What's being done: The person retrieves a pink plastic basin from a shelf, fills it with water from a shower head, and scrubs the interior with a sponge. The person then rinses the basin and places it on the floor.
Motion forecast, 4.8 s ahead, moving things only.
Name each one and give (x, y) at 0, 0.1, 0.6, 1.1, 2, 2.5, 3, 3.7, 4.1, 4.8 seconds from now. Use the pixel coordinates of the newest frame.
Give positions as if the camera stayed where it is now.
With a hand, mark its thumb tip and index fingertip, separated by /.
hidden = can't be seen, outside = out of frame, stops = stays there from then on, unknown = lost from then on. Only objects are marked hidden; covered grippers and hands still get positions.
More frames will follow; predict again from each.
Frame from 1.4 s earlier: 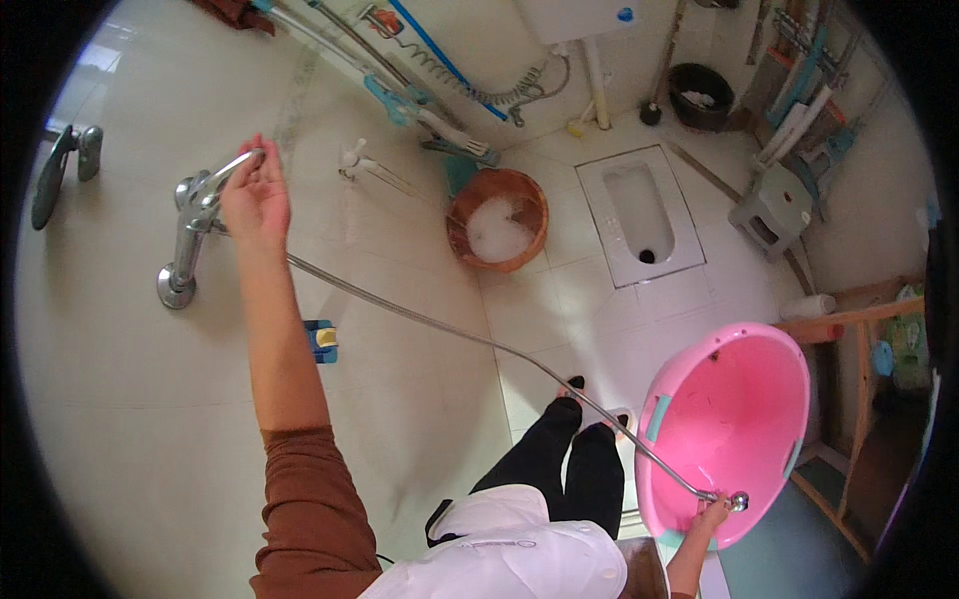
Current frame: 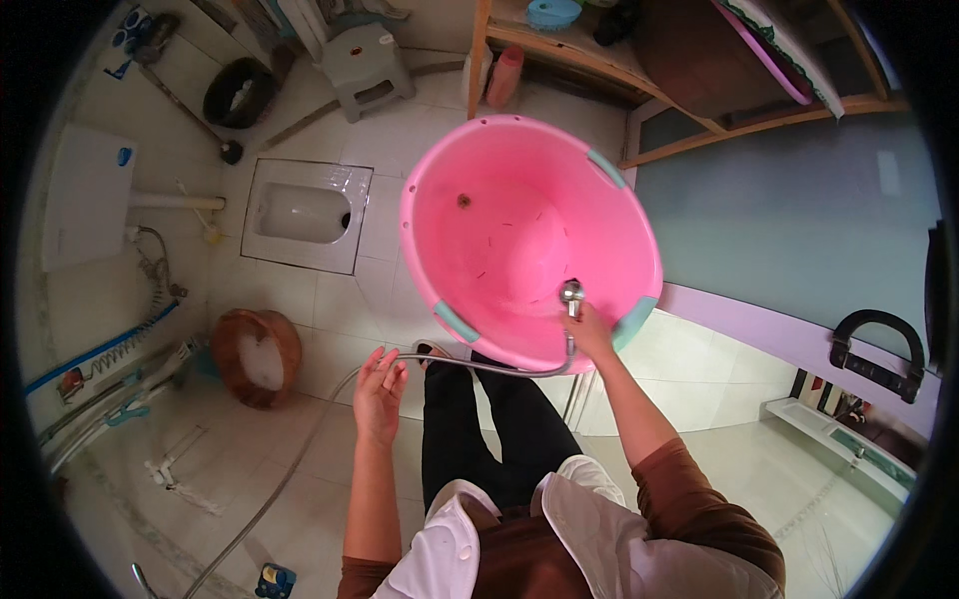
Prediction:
chrome shower head with hose: (571, 295) (620, 290) (585, 251) (578, 286) (588, 291) (604, 267) (646, 271) (635, 247) (595, 245) (221, 596)
left hand: (382, 364)/(381, 349) (385, 365)/(384, 350) (390, 367)/(391, 353) (403, 360)/(404, 348) (403, 361)/(406, 351) (407, 362)/(409, 352) (241, 458)/(221, 445) (156, 491)/(139, 493) (439, 357)/(415, 327) (230, 565)/(229, 561)
right hand: (553, 312)/(568, 316) (602, 305)/(617, 311) (567, 271)/(575, 271) (572, 306)/(586, 308) (583, 312)/(597, 315) (587, 288)/(587, 288) (623, 294)/(625, 285) (618, 255)/(623, 258) (568, 262)/(572, 251) (404, 400)/(379, 387)

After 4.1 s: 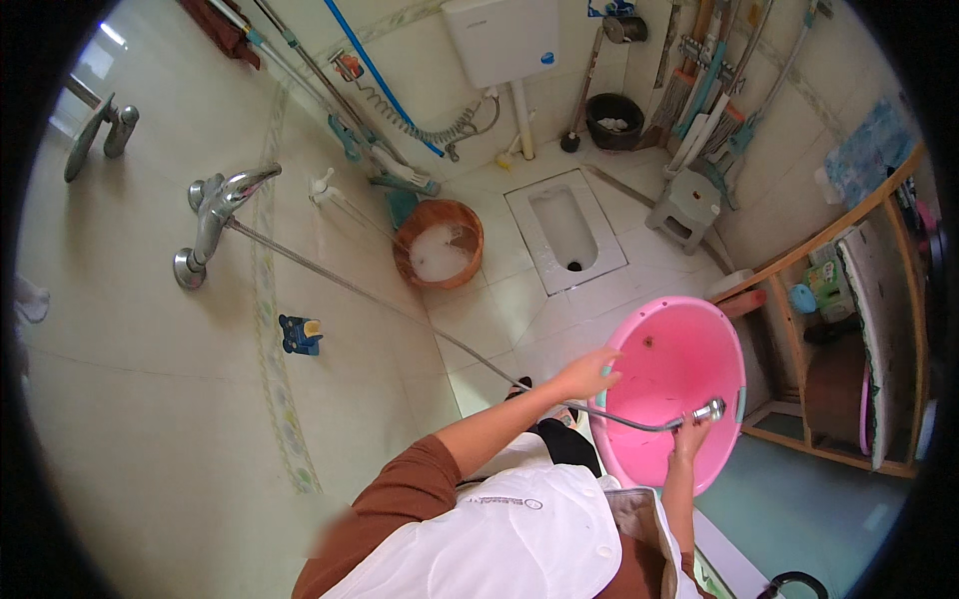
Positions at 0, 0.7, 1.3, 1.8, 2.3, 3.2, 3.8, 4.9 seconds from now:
pink plastic tub with teal handles: (668, 392) (668, 392) (668, 392) (668, 392) (669, 375) (628, 283) (596, 325) (637, 291)
chrome shower head with hose: (712, 410) (282, 276) (280, 322) stops
left hand: (616, 373)/(617, 350) (316, 282)/(312, 280) (298, 329)/(286, 325) (549, 355)/(535, 336) (603, 320)/(600, 318) (500, 319)/(493, 301) (497, 324)/(490, 314) (537, 294)/(537, 300)
right hand: (686, 410)/(692, 408) (569, 371)/(567, 351) (666, 461)/(670, 456) (654, 496)/(647, 512) (692, 464)/(689, 472) (732, 376)/(727, 384) (695, 402)/(686, 411) (719, 292)/(719, 298)

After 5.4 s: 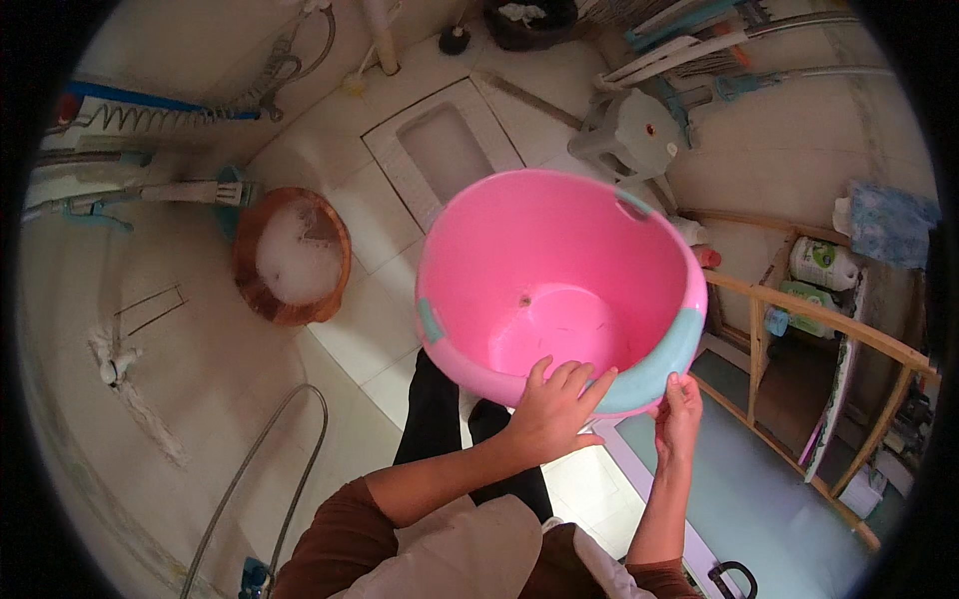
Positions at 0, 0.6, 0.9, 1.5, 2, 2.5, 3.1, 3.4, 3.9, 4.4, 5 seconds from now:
pink plastic tub with teal handles: (559, 297) (552, 274) (537, 262) (542, 245) (549, 235) (559, 258) (516, 207) (483, 121) (467, 169) (428, 185) (418, 149)
left hand: (595, 430)/(611, 376) (539, 294)/(579, 240) (529, 235)/(562, 185) (461, 133)/(465, 103) (435, 108)/(433, 90) (456, 135)/(448, 129) (544, 224)/(546, 186) (482, 193)/(516, 162) (386, 286)/(415, 266) (365, 332)/(386, 312) (370, 285)/(384, 262)
right hand: (672, 375)/(669, 375) (593, 394)/(596, 405) (597, 380)/(588, 380) (661, 370)/(662, 378) (694, 349)/(695, 353) (699, 374)/(702, 381) (600, 377)/(600, 369) (576, 334)/(569, 324) (548, 281)/(529, 273) (478, 287)/(499, 288) (485, 233)/(495, 233)

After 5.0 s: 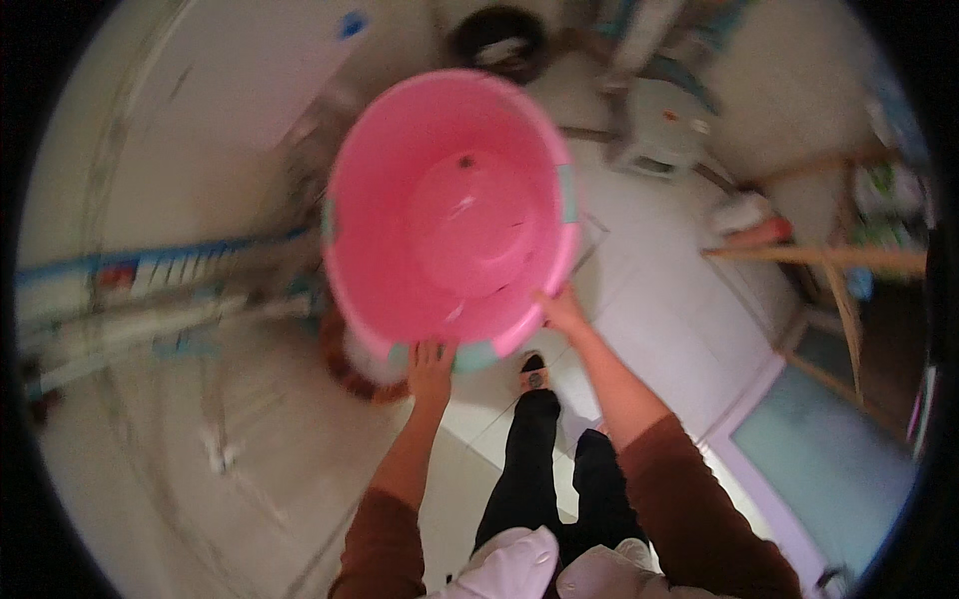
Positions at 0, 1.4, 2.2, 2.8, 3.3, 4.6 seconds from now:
pink plastic tub with teal handles: (454, 223) (438, 194) stops
chrome shower head with hose: hidden outside (788, 421) (775, 406) (730, 363) (716, 316)
blue scrub brush: (859, 282) (859, 282) (859, 282) (859, 282) (859, 282) (730, 341)
left hand: (442, 360)/(449, 337) outside (171, 550)/(159, 532) (498, 503)/(490, 469) (736, 378)/(729, 375) (716, 323)/(711, 329)
right hand: (534, 288)/(549, 282) (622, 511)/(613, 480) (756, 429)/(765, 421) (744, 414)/(751, 410) (761, 379)/(758, 364) (722, 347)/(740, 339)

